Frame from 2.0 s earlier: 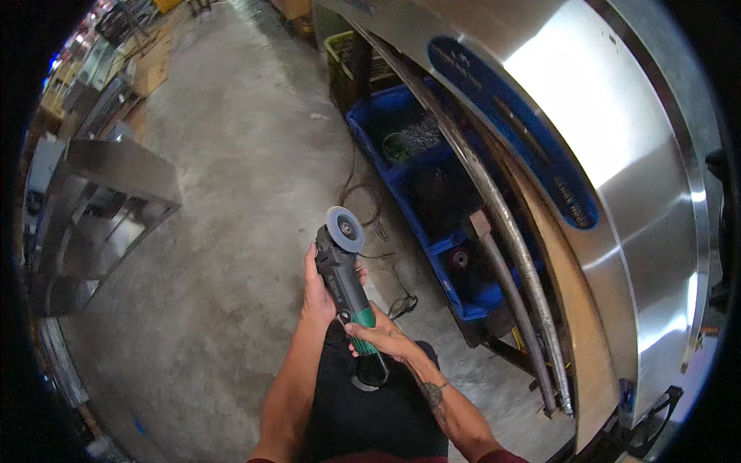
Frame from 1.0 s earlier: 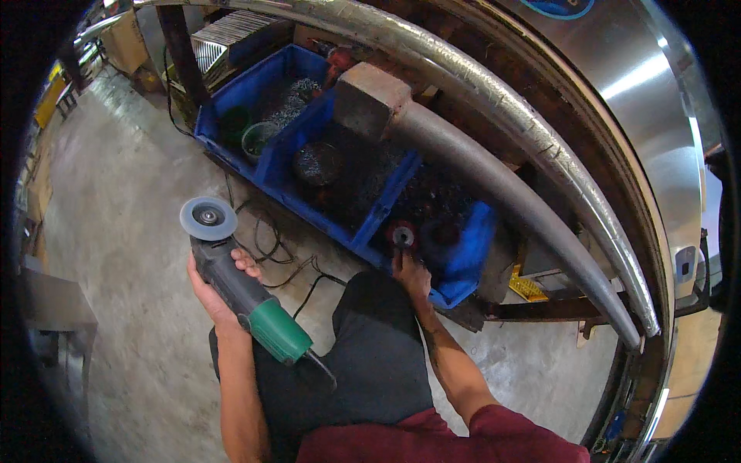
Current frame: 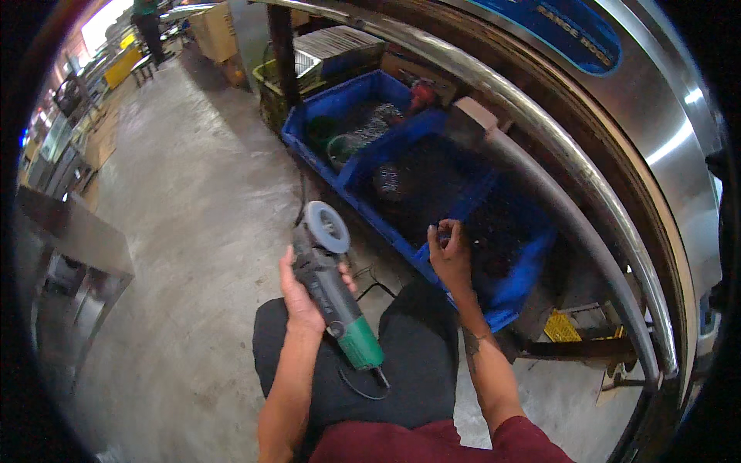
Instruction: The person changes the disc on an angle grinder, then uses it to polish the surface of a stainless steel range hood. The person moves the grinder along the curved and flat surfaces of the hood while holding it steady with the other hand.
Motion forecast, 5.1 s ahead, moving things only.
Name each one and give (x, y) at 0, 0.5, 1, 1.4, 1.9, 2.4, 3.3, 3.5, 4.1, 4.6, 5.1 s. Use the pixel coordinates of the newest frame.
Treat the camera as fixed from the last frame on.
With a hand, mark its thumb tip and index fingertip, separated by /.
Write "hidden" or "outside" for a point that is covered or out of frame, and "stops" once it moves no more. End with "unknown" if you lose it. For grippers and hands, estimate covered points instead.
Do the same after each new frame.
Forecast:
green and grey angle grinder: (333, 301) (331, 293) (335, 305) (338, 306) (331, 307) (335, 308) (326, 314) (329, 321) stops
blue-grey flap disc: (328, 227) (342, 218) (352, 231) (358, 232) (333, 250) (335, 245) (337, 238) (341, 244) stops
small metal lock nut: (330, 226) hidden hidden hidden hidden hidden (340, 235) (340, 236) (340, 241) stops
left hand: (284, 247)/(332, 251) (289, 232)/(336, 249) (300, 240)/(342, 262) (306, 240)/(343, 258) (292, 241)/(334, 247) (300, 245)/(337, 242) (302, 245)/(349, 258) (305, 245)/(355, 262) stops
right hand: (430, 230)/(440, 227) (396, 233)/(398, 233) (399, 207)/(394, 211) (367, 182)/(375, 189) (322, 234)/(316, 198) (343, 199)/(336, 207) (359, 237)/(361, 226) (339, 252)/(347, 233) (360, 254)/(350, 245) (363, 249)/(361, 234) (355, 249)/(355, 236)

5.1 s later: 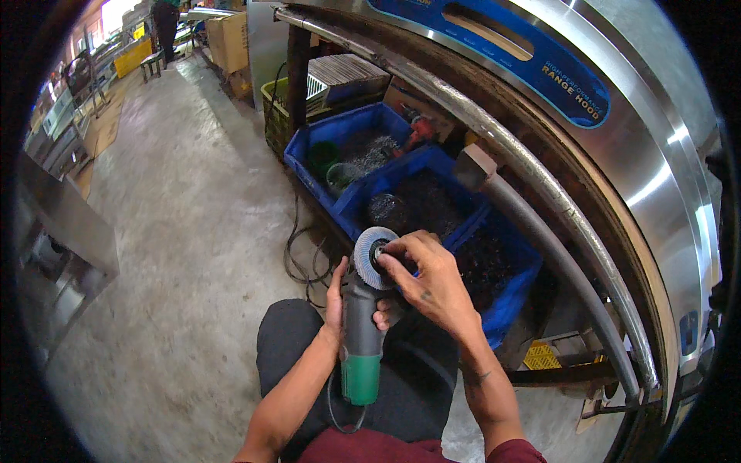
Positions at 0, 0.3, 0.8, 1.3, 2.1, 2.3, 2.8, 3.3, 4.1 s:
blue-grey flap disc: (376, 257) (377, 255) (381, 260) (372, 262) (372, 257) (388, 256) (392, 256) (374, 254) (385, 259)
red polishing disc: (446, 290) (446, 290) (446, 290) (446, 290) (434, 281) (445, 284) (445, 284) (438, 279) (424, 350)
small metal lock nut: (381, 253) (383, 252) (400, 246) hidden hidden hidden hidden hidden hidden
right hand: (392, 259)/(393, 248) (391, 260)/(396, 243) (397, 255)/(401, 233) (401, 244)/(387, 263) (431, 284)/(441, 278) (435, 284)/(442, 272) (442, 286)/(446, 273) (431, 281)/(437, 270) (428, 319)/(435, 300)

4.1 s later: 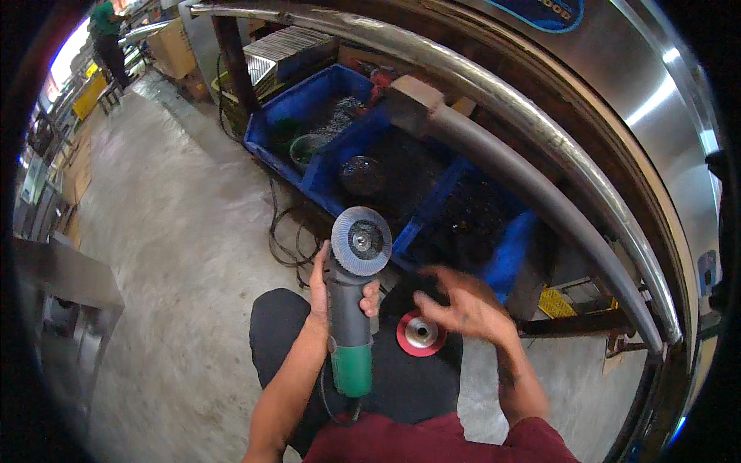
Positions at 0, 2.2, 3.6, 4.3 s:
red polishing disc: (421, 332) (361, 239) stops
right hand: (419, 299)/(426, 275) (378, 273)/(382, 248) (383, 283)/(388, 266) (386, 240)/(377, 221)

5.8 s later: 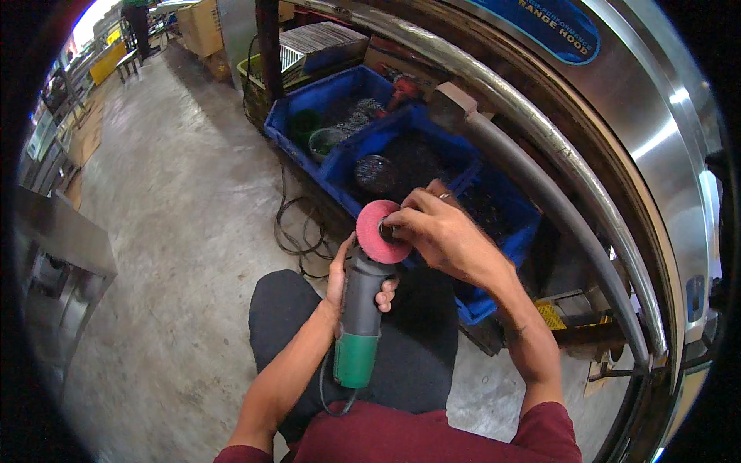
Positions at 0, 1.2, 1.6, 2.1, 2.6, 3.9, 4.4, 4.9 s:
right hand: (402, 234)/(396, 222) (400, 239)/(397, 226) (397, 238)/(404, 228) (399, 238)/(407, 227) (399, 235)/(412, 226) (402, 244)/(405, 230) stops

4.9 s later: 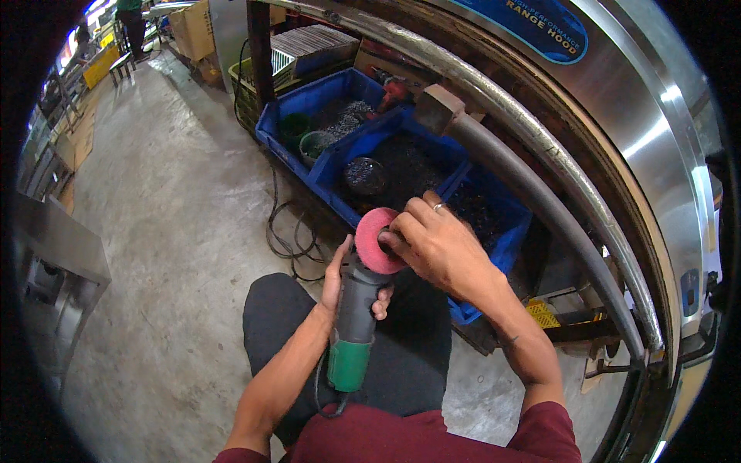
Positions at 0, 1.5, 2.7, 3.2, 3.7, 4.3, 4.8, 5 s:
green and grey angle grinder: (355, 314) (356, 315) (356, 316) (354, 315) (356, 316) (358, 304) (338, 337) hidden
red polishing disc: (382, 240) (383, 241) (384, 242) (383, 241) (385, 243) (393, 238) (448, 135) hidden
left hand: (344, 236)/(390, 269) (346, 237)/(392, 267) (344, 235)/(393, 268) (343, 235)/(393, 268) (345, 234)/(393, 268) (323, 234)/(383, 250) (261, 207)/(335, 202) (77, 93)/(279, 91)
right hand: (398, 242)/(398, 230) (396, 249)/(402, 237) (401, 254)/(401, 240) (401, 254)/(397, 238) (399, 257)/(396, 239) (401, 242)/(404, 232) (401, 151)/(382, 97) unknown

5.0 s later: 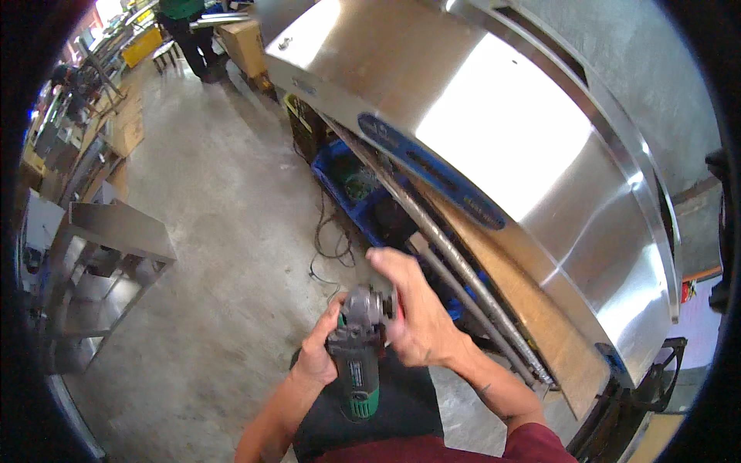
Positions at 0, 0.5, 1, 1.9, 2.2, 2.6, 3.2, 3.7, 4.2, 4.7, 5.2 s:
green and grey angle grinder: (358, 353) hidden hidden (346, 8) (380, 43) (302, 33) (246, 42) (254, 39) outside (280, 27) (277, 34)
red polishing disc: (399, 307) hidden outside outside (485, 34) (373, 19) (225, 50) (227, 37) outside (290, 30) (296, 43)
stainless steel range hood: (509, 156) (509, 156) (509, 156) (509, 156) (509, 156) (492, 111) (494, 149) (501, 139) stops

